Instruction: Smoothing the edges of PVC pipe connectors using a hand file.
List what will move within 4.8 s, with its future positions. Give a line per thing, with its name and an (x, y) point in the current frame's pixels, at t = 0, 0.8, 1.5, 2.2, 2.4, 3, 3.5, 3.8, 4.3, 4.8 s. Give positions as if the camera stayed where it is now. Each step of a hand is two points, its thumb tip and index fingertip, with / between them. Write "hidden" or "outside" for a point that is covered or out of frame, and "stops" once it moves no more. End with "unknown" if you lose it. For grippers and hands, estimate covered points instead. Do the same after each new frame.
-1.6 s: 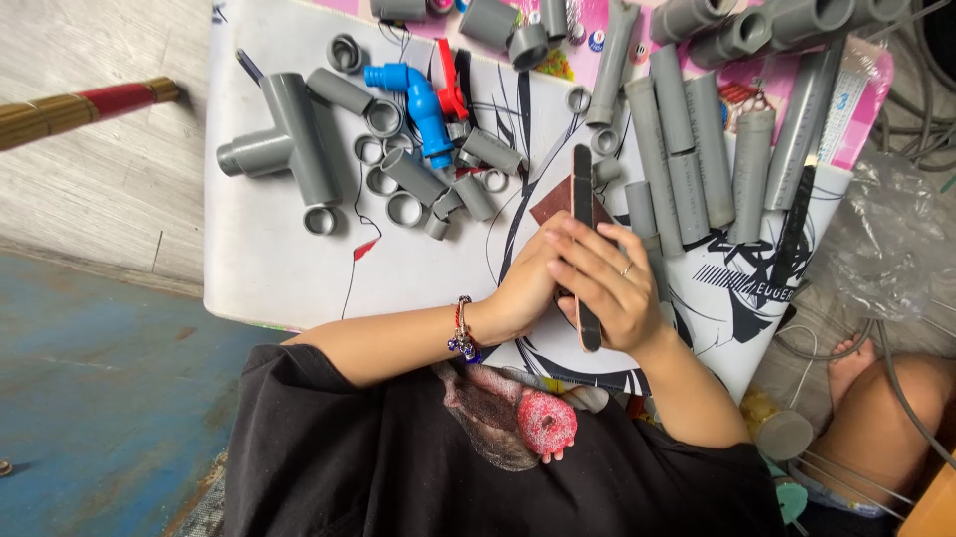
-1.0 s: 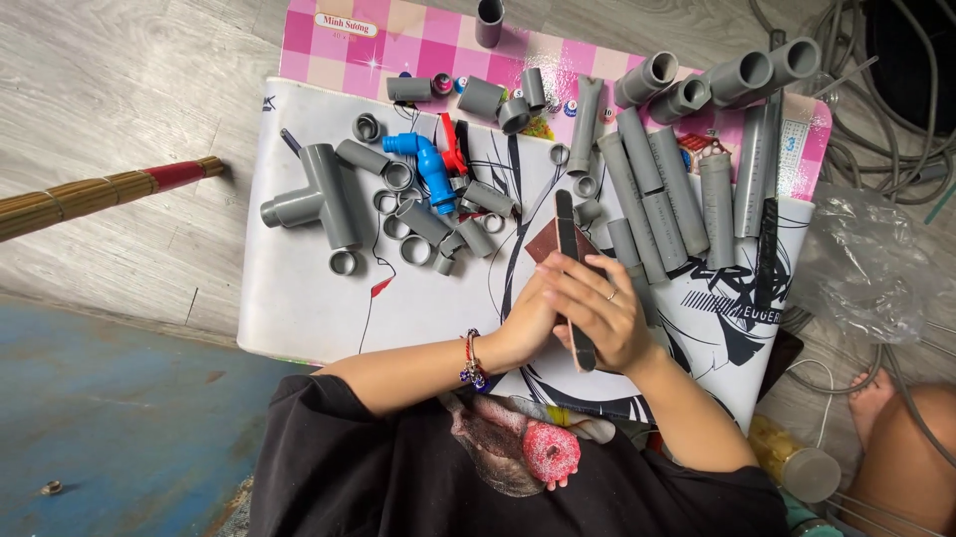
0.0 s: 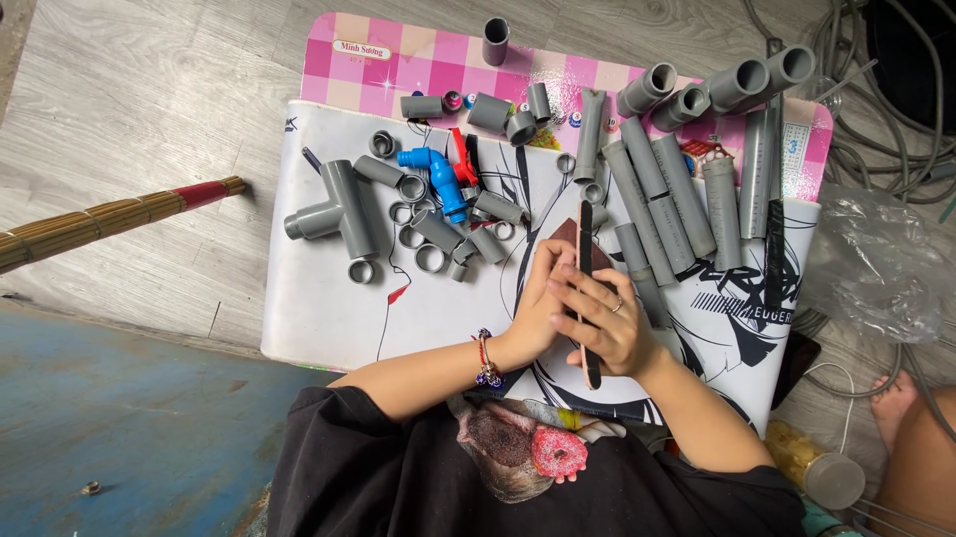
black hand file: (587, 294) (600, 280) (601, 280) (594, 267) (590, 265) (586, 266) (571, 247) stops
short gray PVC connector: hidden (584, 267) hidden hidden hidden hidden hidden hidden hidden (580, 289)
left hand: (561, 256)/(576, 260) (570, 250)/(579, 256) (586, 252)/(590, 255) (572, 254)/(580, 262) (573, 255)/(579, 258) (568, 257)/(576, 257) (586, 274)/(585, 277) (588, 278)/(586, 284) (580, 263)/(578, 272) (569, 255)/(571, 269)
right hand: (564, 363)/(544, 318) (570, 353)/(569, 325) (568, 342)/(570, 332) (577, 342)/(575, 313) (579, 350)/(581, 318) (597, 313)/(587, 311) (594, 296)/(591, 292) (596, 314)/(591, 295) (599, 322)/(596, 290) (604, 327)/(601, 293)

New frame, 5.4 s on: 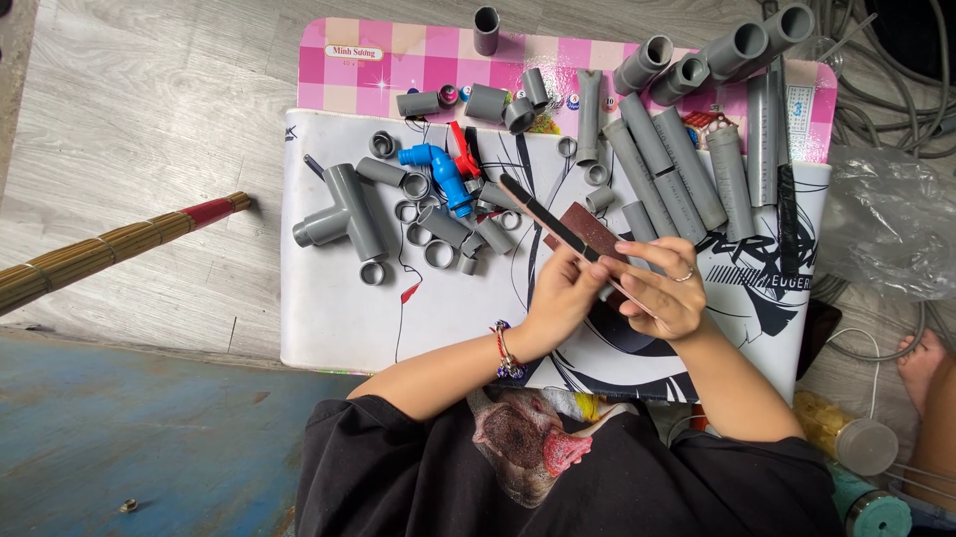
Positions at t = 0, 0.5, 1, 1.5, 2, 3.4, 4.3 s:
black hand file: (575, 243) (643, 231) (617, 194) (626, 255) (616, 280) (602, 295) (671, 153)
short gray PVC connector: (606, 291) (582, 255) (609, 234) (617, 237) (632, 253) (636, 256) (588, 223)
left hand: (603, 258)/(603, 260) (556, 226)/(578, 239) (603, 239)/(600, 221) (609, 236)/(612, 213) (631, 255)/(639, 236) (628, 257)/(643, 243) (607, 225)/(590, 206)
right hand: (619, 311)/(613, 277) (692, 297)/(687, 249) (691, 236)/(675, 211) (653, 244)/(652, 235) (657, 238)/(660, 215) (636, 264)/(660, 243) (716, 167)/(718, 197)

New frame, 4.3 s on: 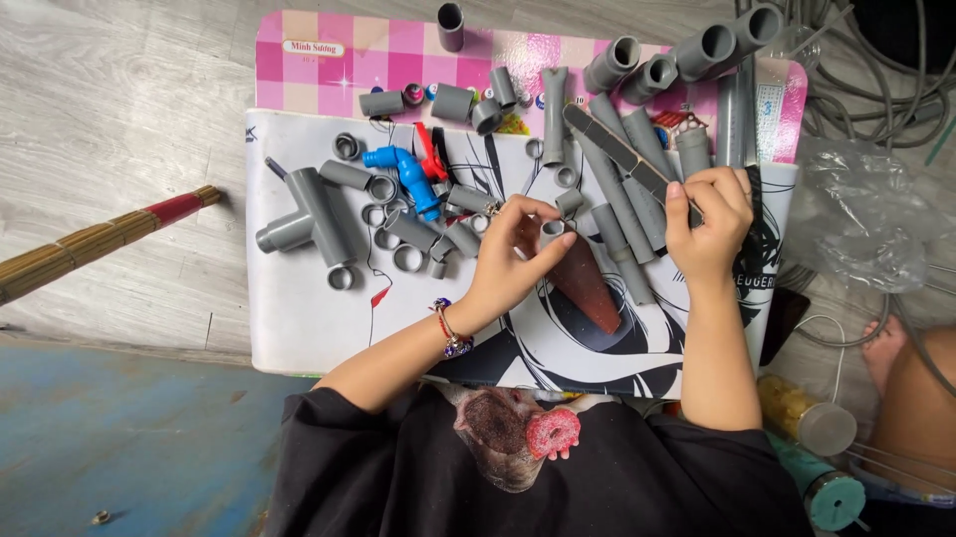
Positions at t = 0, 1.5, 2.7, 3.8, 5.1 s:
short gray PVC connector: (551, 233) (560, 246) hidden hidden (572, 240)
left hand: (569, 236)/(554, 216) (556, 259)/(563, 211) (552, 243)/(566, 215) (554, 256)/(564, 215) (552, 270)/(568, 213)
right hand: (678, 176)/(682, 205) (565, 248)/(576, 252) (554, 257)/(561, 262) (574, 231)/(580, 239) (570, 249)/(584, 252)

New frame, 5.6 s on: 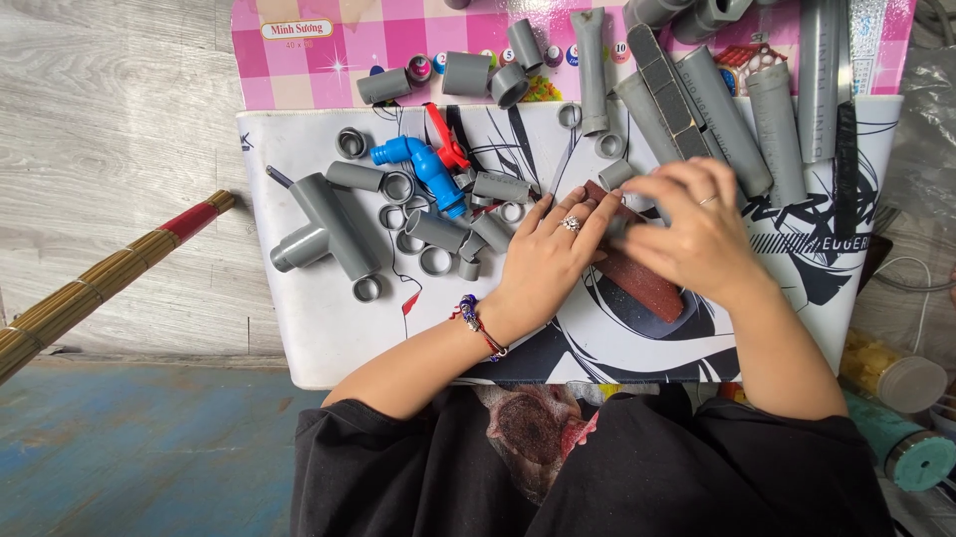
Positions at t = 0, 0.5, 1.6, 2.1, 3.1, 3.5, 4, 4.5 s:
short gray PVC connector: (615, 230) (626, 241) (619, 224) (679, 227) outside (930, 99) (907, 83) (911, 84)
left hand: (598, 254)/(614, 193) (623, 252)/(625, 223) (607, 261)/(617, 196) (608, 261)/(619, 199) (629, 277)/(641, 256) (639, 297)/(649, 273) (636, 290)/(644, 268) (627, 269)/(634, 254)
right hand: (618, 233)/(635, 237) (625, 251)/(637, 241) (615, 233)/(633, 229) (655, 236)/(681, 217) outside (955, 102)/(925, 98) (930, 88)/(908, 86) (906, 93)/(931, 60)

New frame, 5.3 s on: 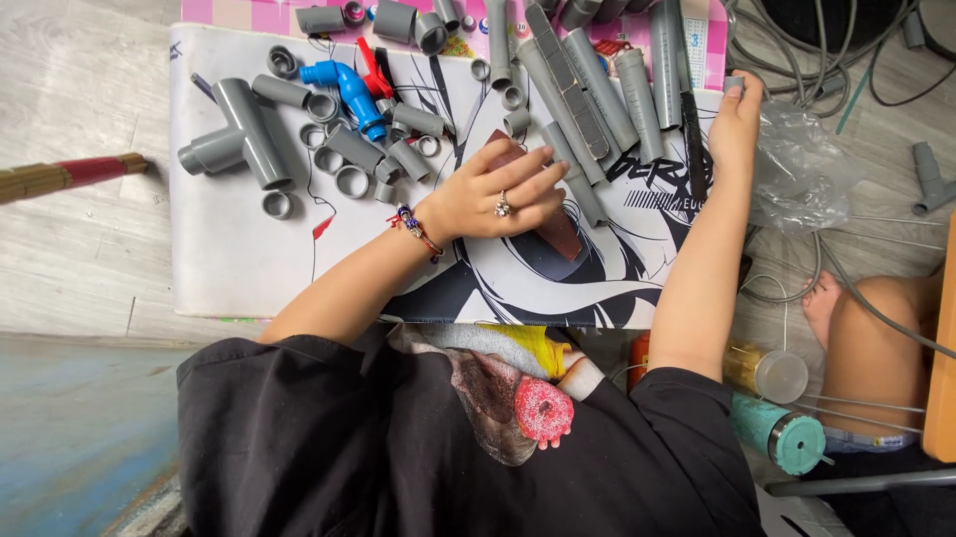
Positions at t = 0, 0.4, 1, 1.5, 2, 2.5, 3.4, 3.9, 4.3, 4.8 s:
short gray PVC connector: (733, 85) (733, 84) (731, 84) (736, 83) (738, 82) (771, 75) (526, 171) (538, 172) (506, 217) (512, 210)
left hand: (562, 198)/(558, 196) (529, 412)/(527, 401) (441, 300)/(431, 341) (448, 306)/(411, 335) (434, 343)/(436, 329) (404, 351)/(420, 349) (466, 241)/(458, 226) (502, 272)/(500, 230) stops
right hand: (740, 90)/(734, 74) (740, 90)/(734, 75) (740, 91)/(736, 77) (744, 91)/(738, 77) (746, 90)/(741, 74) (773, 94)/(781, 63) (519, 174)/(524, 154) (529, 189)/(534, 158) (503, 223)/(515, 216) (504, 220)/(516, 215)

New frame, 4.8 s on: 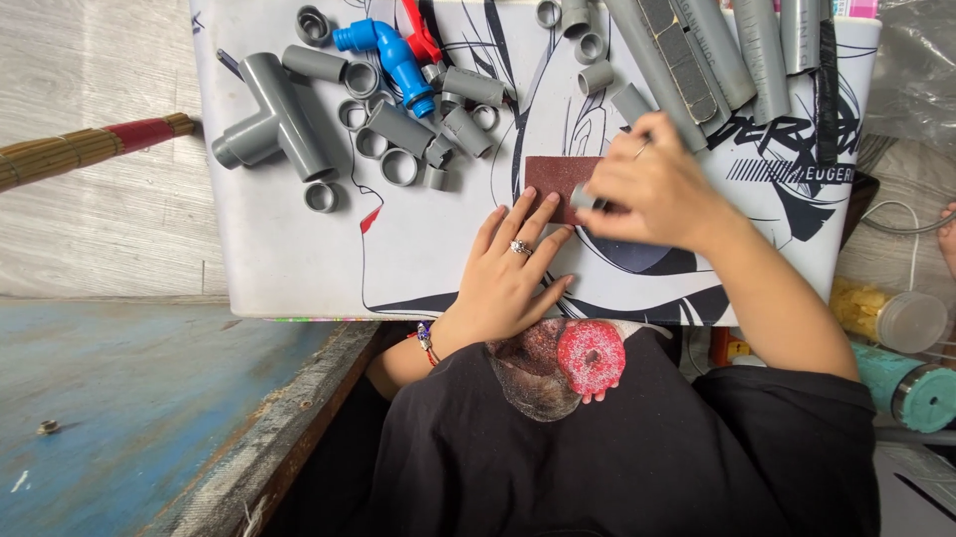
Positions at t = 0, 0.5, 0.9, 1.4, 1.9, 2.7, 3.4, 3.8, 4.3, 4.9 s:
short gray PVC connector: (584, 197) (609, 153) (611, 156) (593, 166) (587, 195) (585, 176) (572, 198) (569, 198) (584, 178) (592, 186)
left hand: (573, 275)/(568, 231) (572, 275)/(567, 232) (573, 275)/(567, 233) (572, 274)/(568, 233) (573, 273)/(568, 235) (571, 274)/(571, 233) (571, 275)/(571, 232) (572, 274)/(569, 232) (571, 276)/(570, 233) (569, 268)/(559, 206)
right hand: (575, 210)/(590, 202) (595, 161)/(611, 149) (603, 165)/(607, 149) (580, 171)/(590, 159) (579, 192)/(581, 186) (586, 176)/(586, 169) (573, 202)/(573, 197) (569, 202)/(570, 198) (583, 173)/(582, 172) (598, 191)/(585, 161)

